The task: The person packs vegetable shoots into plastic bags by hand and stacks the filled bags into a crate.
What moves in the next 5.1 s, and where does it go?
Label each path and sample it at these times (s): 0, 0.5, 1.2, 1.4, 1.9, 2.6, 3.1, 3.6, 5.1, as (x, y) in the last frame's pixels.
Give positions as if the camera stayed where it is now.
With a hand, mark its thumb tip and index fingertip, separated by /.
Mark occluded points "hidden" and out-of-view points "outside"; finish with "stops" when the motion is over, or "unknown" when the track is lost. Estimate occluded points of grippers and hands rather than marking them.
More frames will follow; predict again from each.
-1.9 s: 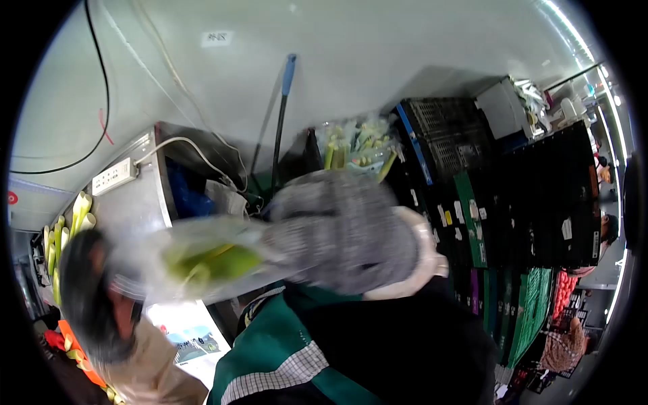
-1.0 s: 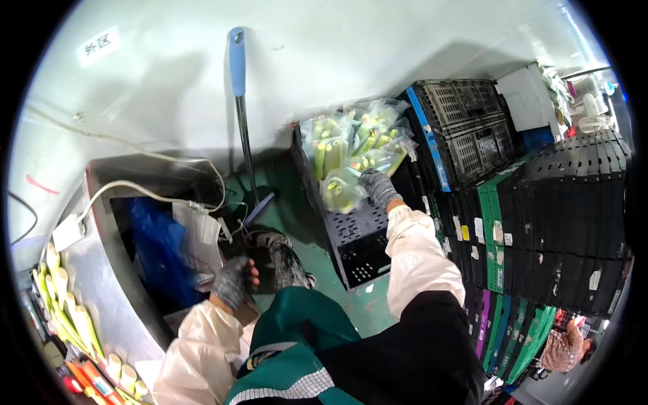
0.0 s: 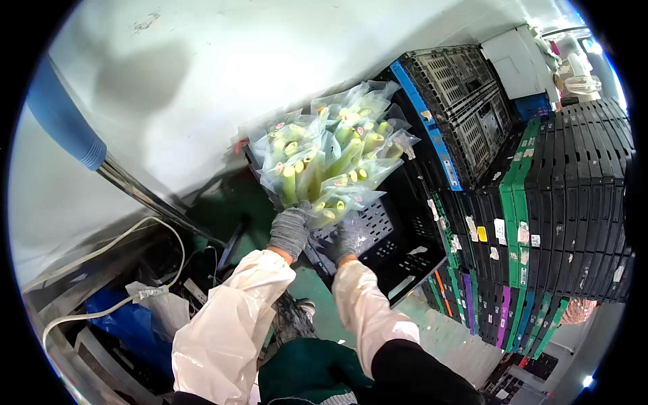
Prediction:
left hand: (304, 217)/(305, 209) (304, 252)/(295, 236) unknown
right hand: (347, 219)/(331, 225) (324, 215)/(309, 215) outside unknown

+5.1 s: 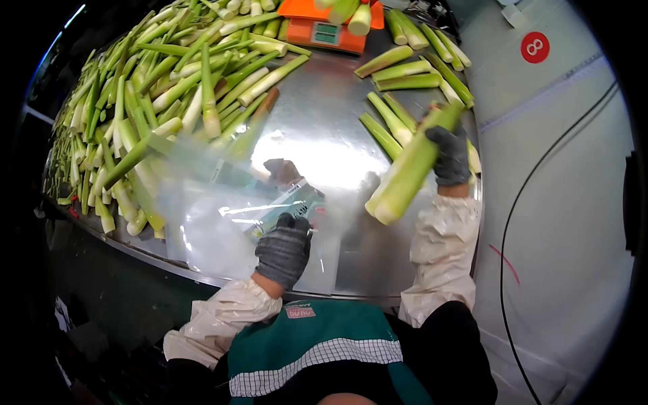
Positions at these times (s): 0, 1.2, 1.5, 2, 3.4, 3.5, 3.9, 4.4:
clear printed plastic bag: (243, 210) (277, 241) (275, 241) (268, 229) (405, 250) (403, 247) (411, 286) (459, 272)
bunch of three green shoots: (409, 170) (390, 254) (383, 253) (376, 259) (422, 284) (420, 281) (415, 287) (462, 273)
left hand: (305, 236)/(303, 228) (352, 251)/(346, 247) (335, 259)/(328, 251) (344, 254)/(349, 246) (397, 284)/(408, 273) (385, 281)/(392, 266) (410, 330)/(409, 319) (474, 243)/(462, 239)
right hand: (428, 131)/(431, 108) (432, 259)/(444, 249) (426, 257)/(437, 248) (412, 278)/(426, 266) (450, 322)/(465, 319) (449, 320)/(464, 317) (434, 328)/(448, 319) (469, 280)/(483, 263)

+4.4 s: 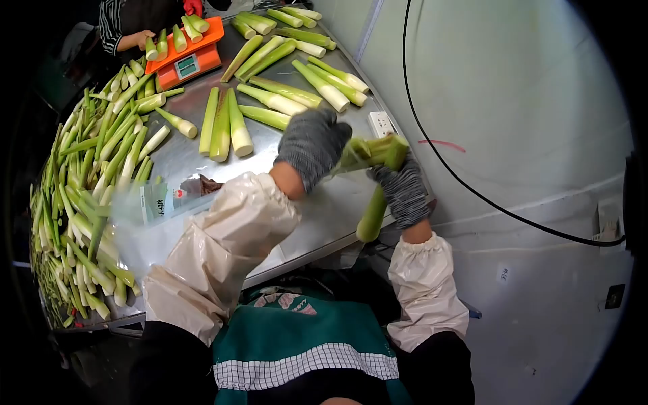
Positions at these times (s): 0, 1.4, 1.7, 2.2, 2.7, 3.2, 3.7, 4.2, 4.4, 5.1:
clear printed plastic bag: (347, 160) (317, 166) (307, 164) (282, 157) (281, 146) (312, 161) (433, 264) (413, 383) (379, 387) (375, 345)
bunch of three green shoots: (373, 167) (328, 165) (320, 165) (285, 160) (283, 149) (311, 172) (430, 269) (414, 383) (381, 385) (369, 343)
left hand: (343, 127)/(330, 132) (325, 139)/(315, 143) (297, 123)/(287, 140) (244, 118)/(239, 134) (231, 113)/(220, 139) (252, 115)/(257, 112) (433, 201)/(448, 194) outside (365, 390)/(365, 385) (334, 315)/(331, 312)
right hand: (372, 164)/(383, 144) (370, 126)/(379, 121) (415, 151)/(421, 143) (333, 141)/(332, 139) (351, 131)/(354, 147) (403, 124)/(408, 140) (481, 274)/(498, 232) (385, 393)/(413, 390) (374, 396)/(385, 392) (376, 350)/(376, 356)

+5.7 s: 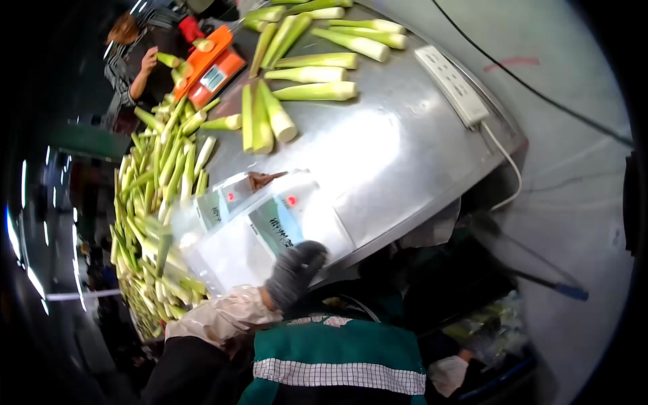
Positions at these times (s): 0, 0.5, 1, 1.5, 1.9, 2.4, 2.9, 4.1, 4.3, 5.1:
clear printed plastic bag: (261, 238) (261, 238) (229, 249) (207, 252) (214, 246) (186, 260) (190, 248) (211, 229) (206, 225) (209, 212)
bunch of three green shoots: (263, 117) (263, 117) (263, 117) (263, 117) (263, 117) (263, 117) (256, 127) (360, 227) (339, 240) (337, 223)
left hand: (324, 259)/(326, 255) (256, 280)/(259, 280) (285, 259)/(274, 243) (272, 240)/(267, 235) (264, 252)/(265, 248) (191, 308)/(191, 304) (201, 297)/(199, 293) (271, 223)/(271, 223) (258, 224)/(260, 219) (263, 242)/(253, 225)
right hand: (487, 323)/(493, 322) (315, 238)/(307, 204) (305, 225)/(295, 201) (276, 253)/(266, 229) (269, 243)/(262, 226) (264, 82)/(245, 90) (249, 96)/(247, 103) (374, 272)/(370, 237) (366, 266)/(364, 232) (377, 251)/(381, 221)

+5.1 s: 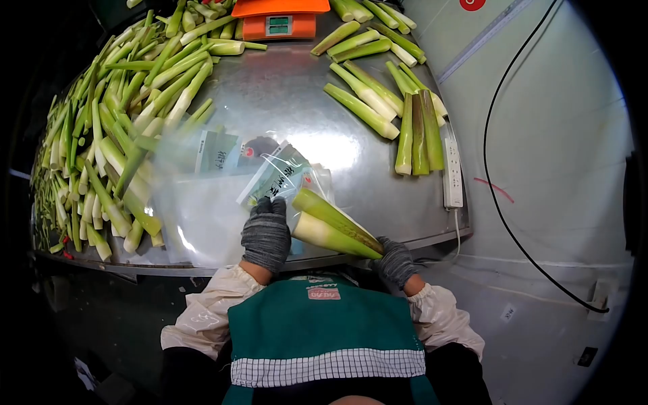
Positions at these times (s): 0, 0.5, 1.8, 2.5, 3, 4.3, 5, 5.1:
clear printed plastic bag: (258, 167) (253, 159) (262, 167) (300, 114) (306, 120) (335, 150) (331, 163) (330, 165)
bunch of three green shoots: (332, 226) (325, 224) (323, 210) (327, 190) (333, 188) (343, 185) (344, 181) (342, 178)
left hand: (283, 219)/(281, 199) (282, 217)/(282, 215) (318, 237)/(316, 234) (305, 194)/(294, 179) (315, 194)/(302, 174) (330, 214)/(341, 201) (341, 222)/(349, 215) (343, 214)/(351, 209)
right hand: (368, 262)/(375, 242) (353, 264)/(368, 247) (352, 247)/(363, 225) (338, 239)/(356, 222) (344, 234)/(363, 216) (345, 224)/(363, 209) (347, 216)/(368, 198) (347, 214)/(369, 195)

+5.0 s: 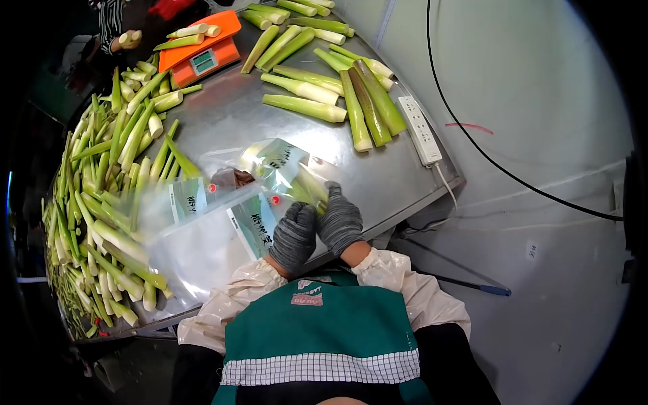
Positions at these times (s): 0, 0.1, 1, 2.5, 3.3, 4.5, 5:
clear printed plastic bag: (279, 170) (277, 172) (296, 128) (487, 301) (397, 370) hidden hidden
bunch of three green shoots: (296, 182) (290, 181) (311, 130) (471, 310) (394, 367) hidden hidden
left hand: (307, 222)/(311, 212) (305, 213)/(308, 206) (241, 79)/(246, 75) (523, 237)/(521, 239) (425, 285)/(420, 286) (370, 254)/(368, 256) (232, 278)/(237, 278)
right hand: (316, 212)/(332, 188) (314, 212)/(330, 185) (358, 117)/(351, 115) (464, 343)/(499, 309) (400, 377)/(394, 379) (418, 319)/(418, 316) (294, 236)/(285, 198)

